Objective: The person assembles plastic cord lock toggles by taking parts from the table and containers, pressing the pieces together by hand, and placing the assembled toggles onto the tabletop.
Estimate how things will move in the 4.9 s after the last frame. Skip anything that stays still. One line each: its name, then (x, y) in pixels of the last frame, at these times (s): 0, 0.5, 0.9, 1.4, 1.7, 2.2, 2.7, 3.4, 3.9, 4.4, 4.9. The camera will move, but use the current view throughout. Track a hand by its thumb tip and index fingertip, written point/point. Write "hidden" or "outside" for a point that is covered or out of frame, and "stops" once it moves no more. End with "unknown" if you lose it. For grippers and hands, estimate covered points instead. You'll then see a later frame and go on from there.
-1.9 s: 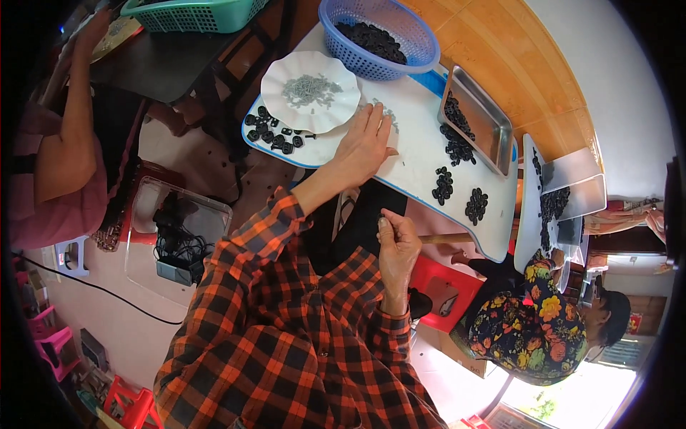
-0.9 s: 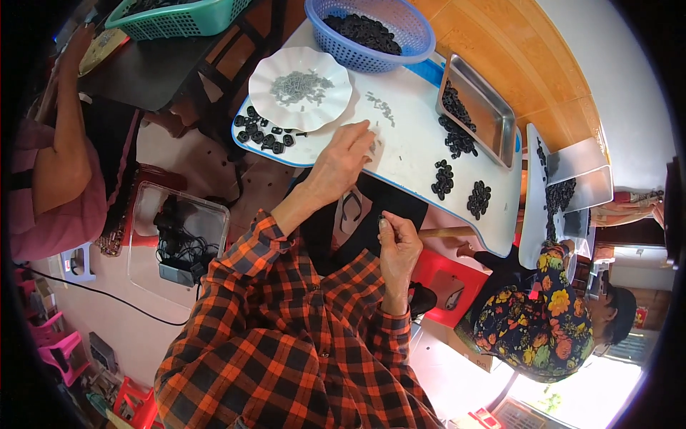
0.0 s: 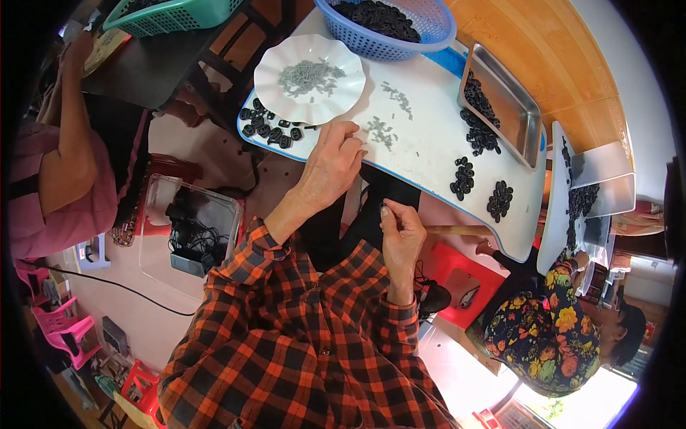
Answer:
small black toggle plunger: (383, 205) (382, 205) (389, 209) (403, 204) (401, 204) (398, 200) (384, 188) (379, 185) (377, 184) (376, 187) (381, 186)
single small metal spring: hidden hidden hidden hidden (393, 197) (391, 199) (377, 184) (374, 182) (373, 183) hidden hidden
left hand: (360, 153)/(360, 144) (360, 146)/(361, 135) (363, 144)/(364, 139) (383, 184)/(388, 180) (384, 193)/(391, 189) (382, 195)/(388, 190) (368, 178)/(375, 181) (367, 173)/(372, 183) (367, 174)/(373, 183) (369, 178)/(370, 186) (371, 179)/(377, 187)
right hand: (385, 211)/(387, 204) (385, 210)/(386, 203) (394, 209)/(393, 205) (411, 208)/(407, 201) (406, 210)/(405, 199) (402, 205)/(401, 198) (389, 194)/(389, 186) (385, 190)/(387, 182) (384, 188)/(385, 182) (381, 190)/(385, 186) (389, 191)/(389, 183)

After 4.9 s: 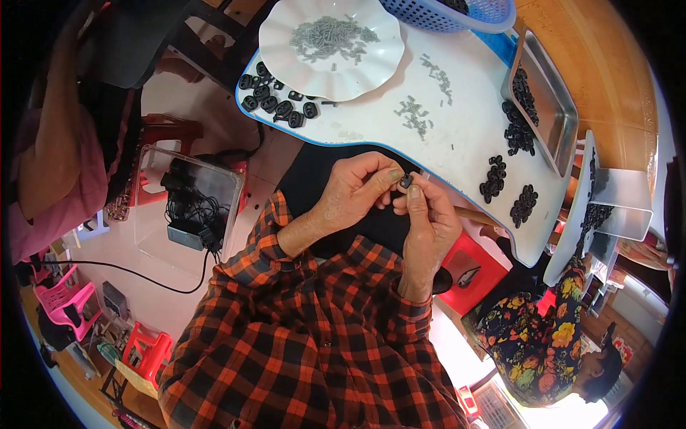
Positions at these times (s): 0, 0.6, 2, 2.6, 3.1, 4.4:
small black toggle plunger: (406, 181) (407, 187) (420, 187) (421, 188) (466, 205) (464, 201)
bunch of black oval toggle shells: (493, 179) (493, 179) (493, 179) (493, 179) (495, 184) (486, 141)
left hand: (396, 172)/(401, 180) (399, 179)/(397, 184) (392, 148)/(391, 144) (407, 137)/(405, 133) (489, 178)/(502, 168) (465, 142)/(468, 137)
right hand: (414, 189)/(415, 179) (410, 192)/(414, 184) (424, 191)/(424, 188) (426, 191)/(425, 188) (467, 211)/(466, 206) (466, 207)/(464, 204)

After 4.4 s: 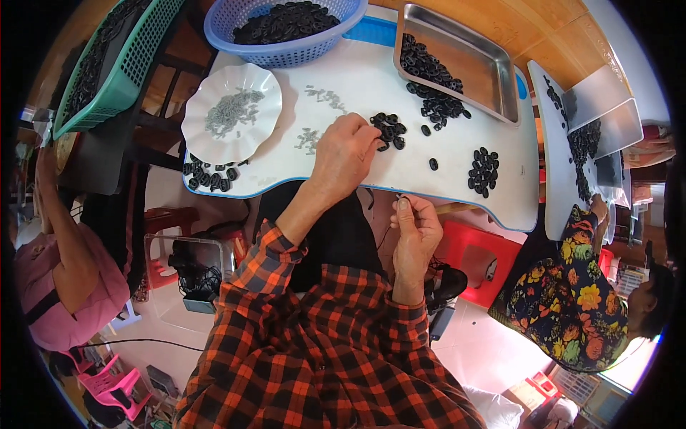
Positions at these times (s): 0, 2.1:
small black toggle plunger: (401, 196) (381, 201)
left hand: (375, 142)/(375, 136) (358, 203)/(367, 181)
right hand: (405, 201)/(404, 199) (387, 207)/(387, 204)

